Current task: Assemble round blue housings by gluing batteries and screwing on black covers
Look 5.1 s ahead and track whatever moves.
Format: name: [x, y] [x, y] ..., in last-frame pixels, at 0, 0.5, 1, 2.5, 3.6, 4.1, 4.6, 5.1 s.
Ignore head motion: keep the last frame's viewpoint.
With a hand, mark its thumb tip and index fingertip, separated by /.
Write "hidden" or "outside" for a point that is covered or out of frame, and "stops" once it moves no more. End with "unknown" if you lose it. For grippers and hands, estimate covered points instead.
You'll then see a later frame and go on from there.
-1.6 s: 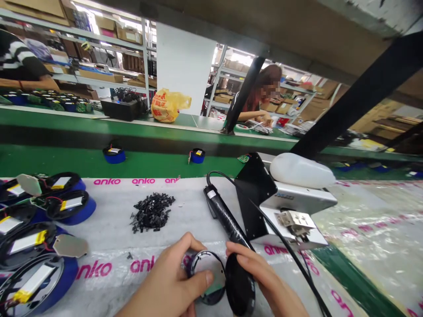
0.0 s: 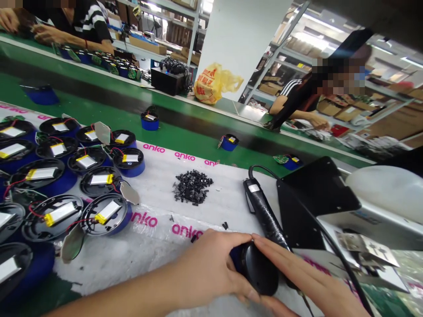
round blue housing: [241, 262] [241, 264] [251, 266] [280, 259] [287, 267] [281, 277] [283, 272] [281, 275]
round black cover: [260, 269] [259, 269] [260, 269] [295, 270] [297, 272] [297, 287] [299, 283] [286, 277]
black electric screwdriver: [266, 217] [266, 217] [266, 217] hidden hidden hidden outside hidden
left hand: [270, 309]/[276, 262] [267, 306]/[266, 269] [261, 267]/[267, 257] [316, 271]/[299, 264] [310, 303]/[306, 257] outside/[304, 263] outside/[309, 248] [286, 304]/[295, 241]

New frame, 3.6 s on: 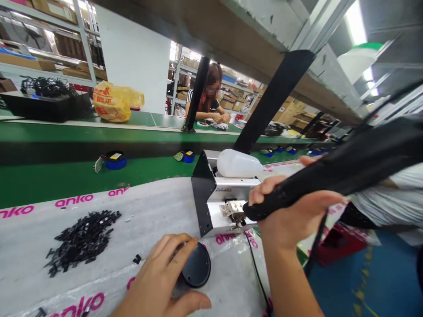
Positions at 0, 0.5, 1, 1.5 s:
round blue housing: [189, 267] [187, 281] [184, 276] [190, 276]
round black cover: [196, 265] [198, 281] [196, 277] [194, 275]
black electric screwdriver: [337, 174] [259, 223] [241, 223] [363, 195]
left hand: [205, 289]/[203, 244] outside/[205, 249] outside/[204, 234] [198, 301]/[197, 234]

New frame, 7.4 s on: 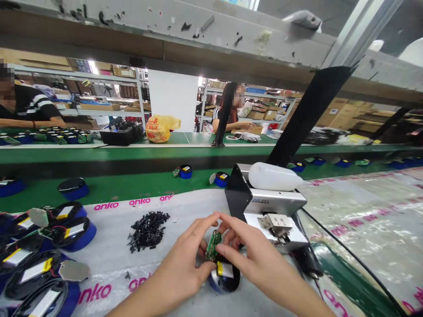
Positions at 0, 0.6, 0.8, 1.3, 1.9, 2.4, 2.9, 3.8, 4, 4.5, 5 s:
round blue housing: [225, 273] [223, 261] [225, 261] [231, 257] [221, 256] [220, 259] [220, 259] [222, 260] [219, 263] stops
green and grey circuit board: [213, 246] [223, 243] [230, 238] [239, 241] [218, 246] [215, 246] [216, 244] [225, 249] [228, 259] [235, 270] [230, 268]
small black plastic piece: hidden hidden hidden hidden [196, 225] [206, 233] [208, 229] hidden hidden hidden hidden
left hand: [210, 265]/[221, 217] [198, 245]/[209, 224] [168, 217]/[181, 211] [170, 214]/[170, 226] [200, 222]/[197, 230] [211, 230]/[208, 239] [214, 225]/[210, 237] [226, 294]/[228, 235] [230, 289]/[232, 247] [225, 252]/[223, 245] [229, 259]/[222, 250]
right hand: [220, 241]/[211, 218] [230, 243]/[224, 244] [232, 243]/[229, 245] [241, 240]/[231, 231] [222, 256]/[212, 240] [219, 254]/[211, 238] [219, 253]/[212, 236] [228, 258]/[217, 233] [229, 269]/[219, 242] [235, 279]/[230, 253] [233, 276]/[222, 251]

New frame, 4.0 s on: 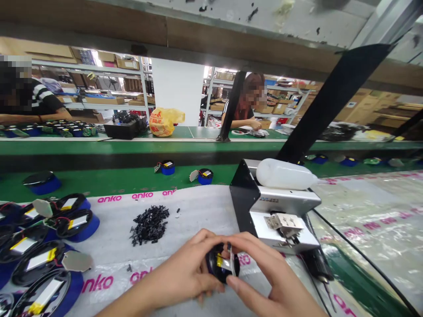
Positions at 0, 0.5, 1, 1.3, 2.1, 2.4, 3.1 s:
green and grey circuit board: [232, 260] [239, 270] [234, 268] [224, 261] [221, 261] [225, 261] [227, 262]
left hand: [233, 290]/[237, 246] [229, 251]/[226, 243] [233, 259]/[226, 248] [229, 263]/[228, 245] [220, 243]/[225, 242] [228, 256]/[223, 241] [241, 261]/[226, 246]
right hand: [233, 269]/[223, 242] [239, 280]/[234, 253] [237, 276]/[226, 250] [229, 271]/[218, 255] [231, 266]/[215, 257] [230, 266]/[221, 254] [291, 255]/[287, 243]

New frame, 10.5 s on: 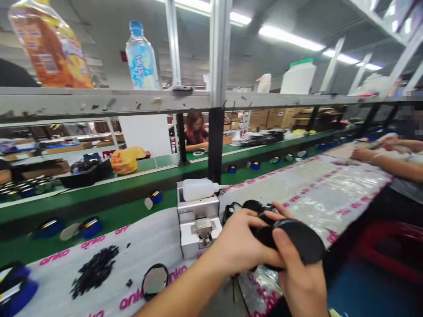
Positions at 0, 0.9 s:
bunch of round black covers: [288, 238] [238, 185]
left hand: [296, 268]/[283, 242] [235, 183]/[230, 183]
right hand: [271, 227]/[265, 215] [232, 183]/[231, 182]

